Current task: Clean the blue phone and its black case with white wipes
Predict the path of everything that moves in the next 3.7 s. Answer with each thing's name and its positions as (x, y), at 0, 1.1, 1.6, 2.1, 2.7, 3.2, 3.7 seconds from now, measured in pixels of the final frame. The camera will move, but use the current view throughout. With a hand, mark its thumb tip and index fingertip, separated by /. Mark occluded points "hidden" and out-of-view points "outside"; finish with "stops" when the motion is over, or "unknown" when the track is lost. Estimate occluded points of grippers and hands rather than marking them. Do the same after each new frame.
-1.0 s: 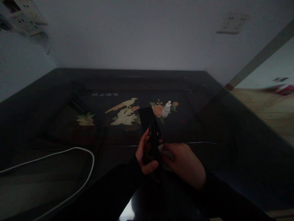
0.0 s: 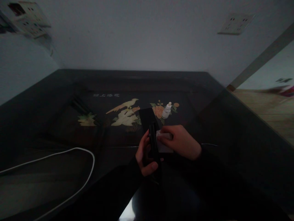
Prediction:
dark blue phone: (155, 152) (150, 149) (152, 149) (160, 158) (157, 161) stops
white wipe: (164, 142) (164, 152) (166, 162) (167, 143) (164, 143) (161, 145) (160, 144)
left hand: (157, 163)/(149, 132) (149, 154)/(143, 131) (149, 154)/(144, 130) (158, 169)/(155, 138) (162, 175)/(147, 132) unknown
right hand: (160, 136)/(160, 139) (158, 147)/(159, 149) (159, 155)/(156, 154) (162, 138)/(162, 139) (158, 135)/(160, 139) (155, 135)/(153, 138) (154, 137)/(153, 137)

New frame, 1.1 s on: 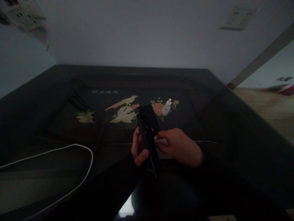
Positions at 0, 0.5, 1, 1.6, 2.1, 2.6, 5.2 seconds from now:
dark blue phone: (148, 146) (150, 145) (158, 154) (155, 157) (154, 157) (154, 157) (156, 159)
white wipe: (163, 149) (165, 158) (166, 140) (163, 140) (159, 142) (158, 141) (161, 143)
left hand: (147, 151)/(142, 127) (147, 151)/(143, 127) (157, 165)/(154, 135) (160, 172)/(145, 129) unknown
right hand: (157, 144)/(157, 146) (158, 152)/(154, 151) (161, 135)/(161, 136) (156, 132)/(159, 136) (153, 132)/(152, 135) (152, 133)/(151, 134) (157, 142)/(154, 141)

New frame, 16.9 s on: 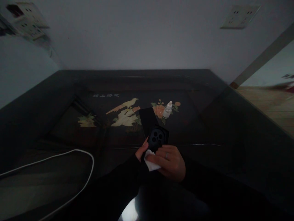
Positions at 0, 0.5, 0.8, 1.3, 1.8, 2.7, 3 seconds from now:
dark blue phone: hidden hidden hidden (154, 160) (154, 160) (154, 160) (151, 154)
white wipe: (152, 161) (150, 169) (156, 147) (161, 137) (162, 137) (162, 133) (165, 131)
right hand: (150, 167)/(145, 163) (151, 165)/(147, 162) (155, 151)/(150, 147) (159, 140)/(156, 137) (160, 141)/(156, 137) (161, 138)/(157, 134) (163, 134)/(160, 130)

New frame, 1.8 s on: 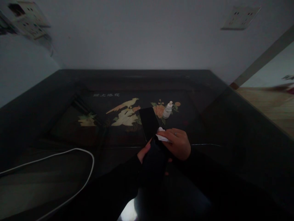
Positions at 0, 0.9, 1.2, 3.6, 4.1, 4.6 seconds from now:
dark blue phone: (155, 158) (154, 158) (151, 153) hidden hidden (155, 157)
white wipe: (162, 135) (163, 132) (165, 130) (157, 144) (158, 141) (159, 140)
left hand: (149, 142)/(163, 144) (148, 142)/(160, 143) (143, 141)/(153, 136) unknown
right hand: (160, 139)/(156, 135) (161, 137)/(157, 133) (163, 133)/(160, 128) (159, 145)/(156, 144) (160, 143)/(155, 140) (161, 142)/(155, 138)

